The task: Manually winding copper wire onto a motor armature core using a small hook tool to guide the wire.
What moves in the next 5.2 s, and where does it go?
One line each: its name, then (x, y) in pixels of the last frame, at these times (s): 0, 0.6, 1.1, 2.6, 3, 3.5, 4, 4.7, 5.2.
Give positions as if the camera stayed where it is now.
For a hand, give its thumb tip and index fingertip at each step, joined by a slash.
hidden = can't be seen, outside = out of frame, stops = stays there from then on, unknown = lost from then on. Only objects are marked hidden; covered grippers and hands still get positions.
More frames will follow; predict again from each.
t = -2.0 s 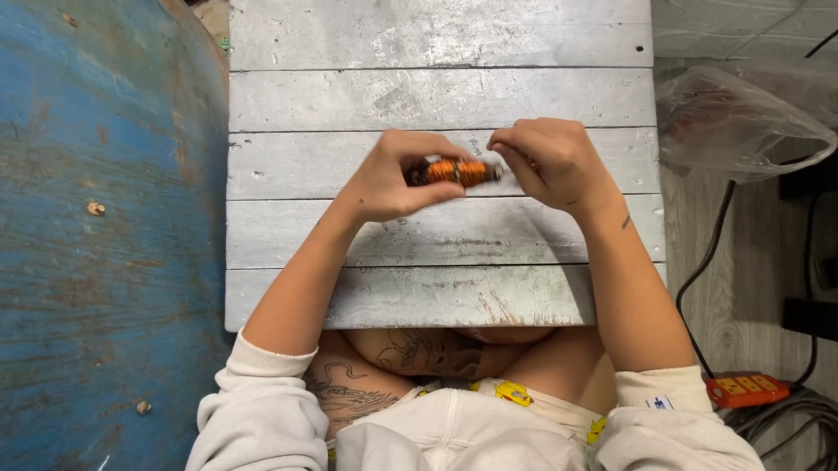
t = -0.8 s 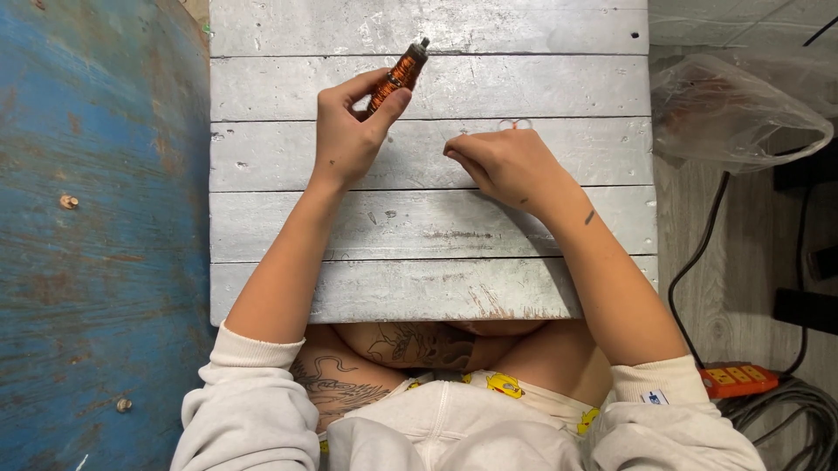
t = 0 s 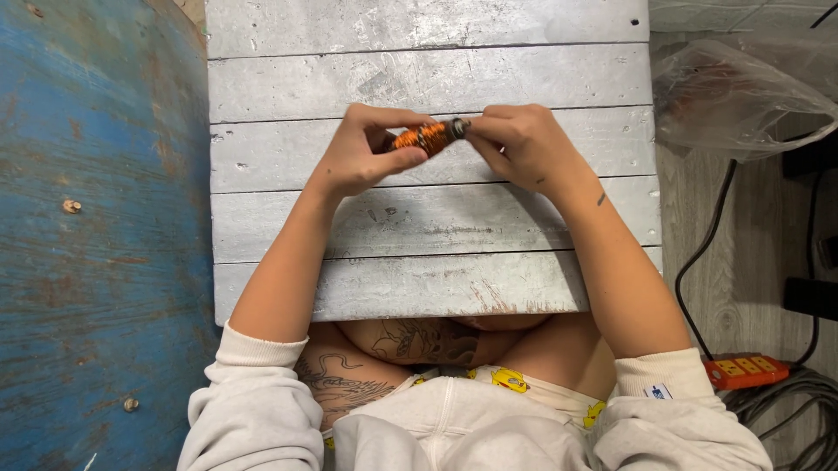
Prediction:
copper-wound armature core: (423, 137) (435, 175) (401, 101) (436, 190) (419, 123) (443, 174) (428, 135) (435, 155) (433, 183)
flower-shaped metal ring spool with copper wire: hidden hidden hidden (526, 131) (527, 129) (512, 122) (504, 125) hidden hidden
left hand: (428, 152)/(440, 121) (433, 187)/(446, 163) (409, 120)/(406, 93) (430, 212)/(454, 176) (426, 146)/(429, 105) (440, 191)/(443, 163) (444, 151)/(444, 114) (435, 169)/(435, 139) (433, 191)/(450, 172)
right hand: (466, 126)/(462, 135) (458, 144)/(452, 152) (436, 176)/(438, 175) (479, 152)/(482, 173) (463, 151)/(473, 174) (464, 151)/(475, 158) (467, 138)/(483, 159) (465, 134)/(461, 146) (459, 141)/(473, 154)

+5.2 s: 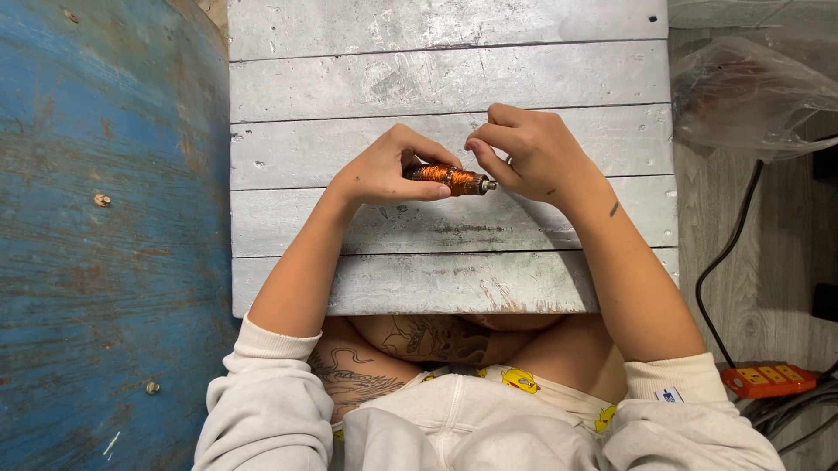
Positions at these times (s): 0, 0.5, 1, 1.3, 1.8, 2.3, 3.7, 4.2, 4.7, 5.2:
copper-wound armature core: (446, 179) (437, 137) (424, 108) (421, 106) (427, 101) (414, 79) (433, 147) (460, 167) (431, 109) (445, 146)
flower-shaped metal ring spool with copper wire: hidden hidden hidden hidden hidden (510, 149) hidden (567, 185) (517, 133) (578, 138)
left hand: (446, 188)/(464, 168) (437, 143)/(457, 132) (414, 105)/(442, 108) (413, 103)/(439, 96) (418, 97)/(444, 90) (426, 94)/(426, 60) (450, 168)/(464, 129) (456, 181)/(476, 155) (436, 125)/(437, 92) (457, 172)/(461, 110)
right hand: (474, 137)/(487, 150) (459, 150)/(473, 159) (467, 143)/(448, 111) (460, 151)/(446, 115) (479, 133)/(457, 113) (482, 130)/(470, 126) (489, 137)/(474, 136) (504, 137)/(494, 158) (474, 155)/(485, 176) (482, 143)/(494, 155)

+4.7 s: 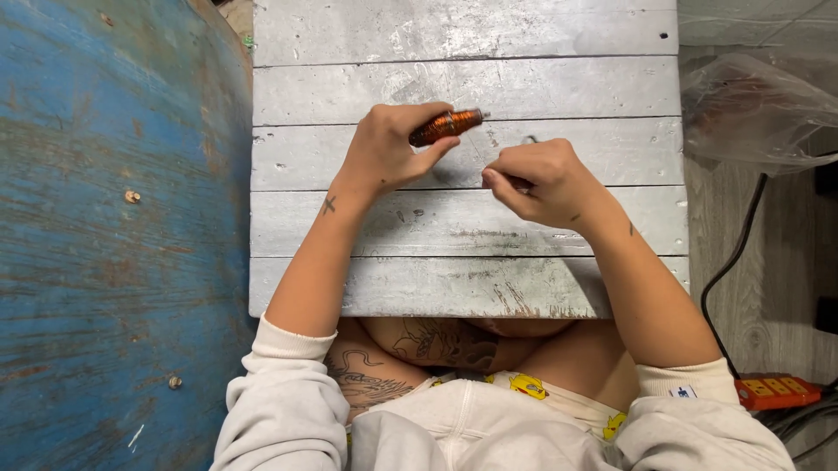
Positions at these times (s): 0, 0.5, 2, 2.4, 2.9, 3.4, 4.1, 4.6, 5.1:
copper-wound armature core: (446, 126) (462, 160) (465, 181) (465, 235) (427, 103) (466, 176) (434, 115) (453, 160) (454, 155)
flower-shaped metal ring spool with copper wire: (528, 149) (585, 155) hidden hidden hidden (576, 121) (546, 121) (528, 180) (509, 237)
left hand: (451, 141)/(452, 110) (472, 184)/(477, 126) (465, 197)/(465, 178) (460, 248)/(473, 236) (422, 107)/(441, 117) (471, 188)/(480, 160) (448, 120)/(437, 101) (458, 173)/(472, 146) (458, 167)/(456, 147)
right hand: (487, 169)/(497, 188) (494, 158)/(506, 169) (499, 155)/(534, 185) (489, 166)/(527, 189) (489, 151)/(485, 167) (533, 139)/(526, 146) (498, 137)/(489, 142) (495, 145)/(490, 159) (491, 155)/(488, 164)

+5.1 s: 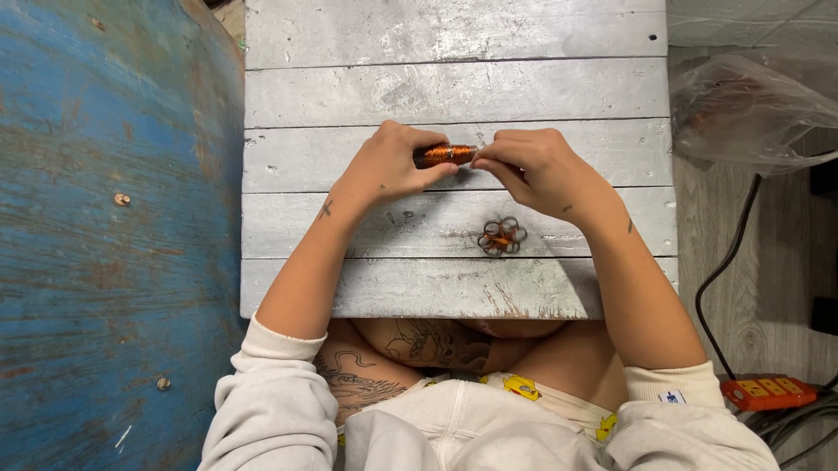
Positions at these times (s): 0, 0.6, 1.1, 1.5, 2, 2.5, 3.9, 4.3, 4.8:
copper-wound armature core: (446, 156) (456, 189) (424, 126) (445, 176) (440, 137) (456, 186) (443, 186) (430, 133) (453, 163)
flower-shaped metal ring spool with copper wire: (501, 237) (527, 188) (516, 182) (507, 178) (495, 171) (505, 142) hidden (499, 217) (516, 189)
left hand: (451, 168)/(449, 148) (461, 204)/(474, 174) (434, 142)/(432, 114) (447, 192)/(454, 167) (451, 153)/(452, 123) (457, 202)/(469, 176) (450, 202)/(465, 176) (439, 145)/(435, 116) (460, 179)/(471, 146)
right hand: (482, 156)/(479, 165) (500, 126)/(486, 132) (458, 178)/(458, 180) (484, 152)/(479, 164) (467, 170)/(465, 184) (492, 155)/(489, 167) (481, 157)/(472, 160) (462, 164)/(455, 166) (479, 141)/(480, 150)

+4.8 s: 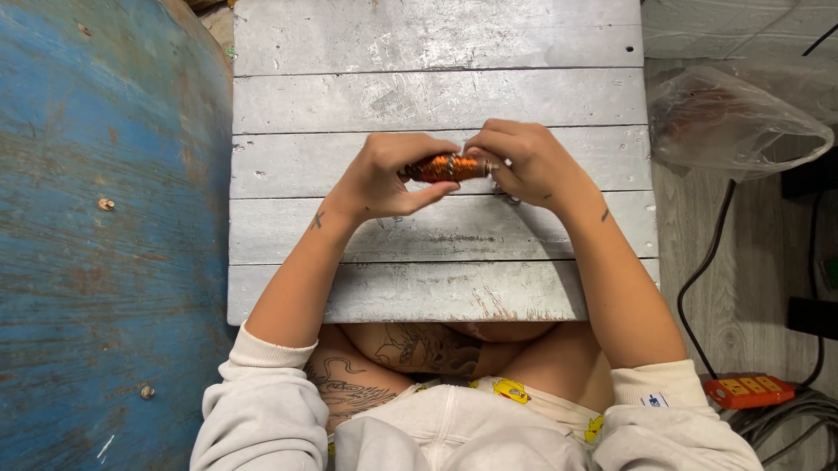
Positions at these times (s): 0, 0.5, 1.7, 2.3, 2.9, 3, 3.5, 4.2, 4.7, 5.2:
copper-wound armature core: (445, 167) (442, 161) (450, 197) (435, 160) (435, 162) (439, 169) (448, 216) (448, 209) (399, 116) (460, 220)
flower-shaped metal ring spool with copper wire: (508, 194) hidden (498, 211) (476, 215) (492, 199) (482, 186) (508, 188) (496, 183) (489, 169) (519, 211)
left hand: (452, 184)/(463, 151) (444, 176)/(447, 144) (449, 208)/(456, 189) (439, 174)/(441, 149) (437, 179)/(441, 148) (439, 187)/(441, 157) (446, 239)/(467, 210) (448, 225)/(457, 200) (407, 133)/(414, 105) (459, 231)/(470, 212)
right hand: (471, 146)/(472, 155) (473, 151)/(467, 158) (474, 169)/(474, 178) (459, 190)/(473, 210) (483, 168)/(476, 191) (493, 162)/(486, 189) (485, 141)/(483, 147) (487, 154)/(475, 162) (461, 191)/(447, 195) (493, 184)/(494, 201)

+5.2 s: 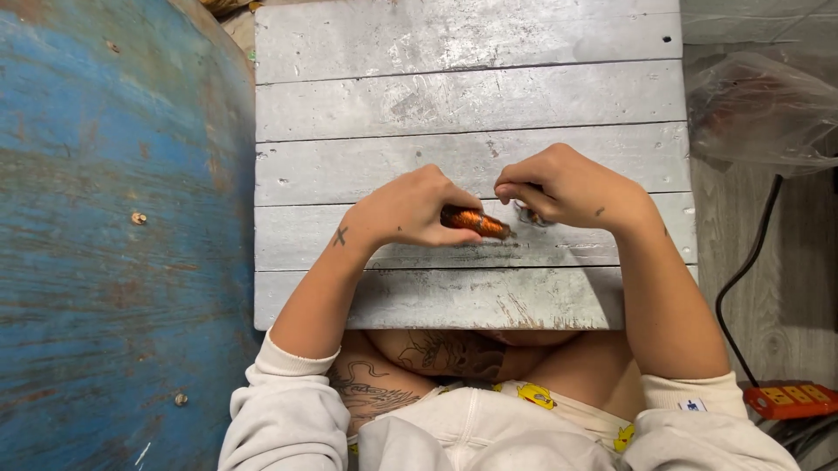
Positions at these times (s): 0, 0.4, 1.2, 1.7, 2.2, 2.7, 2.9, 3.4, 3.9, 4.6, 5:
copper-wound armature core: (474, 221) (457, 147) (488, 193) (461, 142) (479, 177) (477, 195) (487, 217) (455, 139) (456, 148) (455, 172) (459, 206)
flower-shaped metal ring spool with copper wire: (534, 212) (548, 221) (531, 197) (537, 200) (544, 203) (540, 184) (541, 184) hidden hidden hidden (517, 157)
left hand: (473, 232)/(484, 212) (465, 166)/(468, 138) (491, 206)/(500, 176) (472, 160)/(458, 125) (479, 191)/(481, 162) (479, 209)/(484, 182) (485, 235)/(495, 208) (464, 156)/(466, 128) (462, 167)/(459, 144) (460, 188)/(454, 170) (455, 224)/(461, 203)
right hand: (507, 184)/(508, 202) (486, 183)/(482, 199) (510, 143)/(502, 166) (492, 168)/(507, 183) (505, 164)/(495, 176) (508, 163)/(476, 127) (502, 170)/(473, 160) (491, 168)/(489, 173) (483, 153)/(484, 161) (473, 150)/(491, 144) (476, 155)/(464, 153)

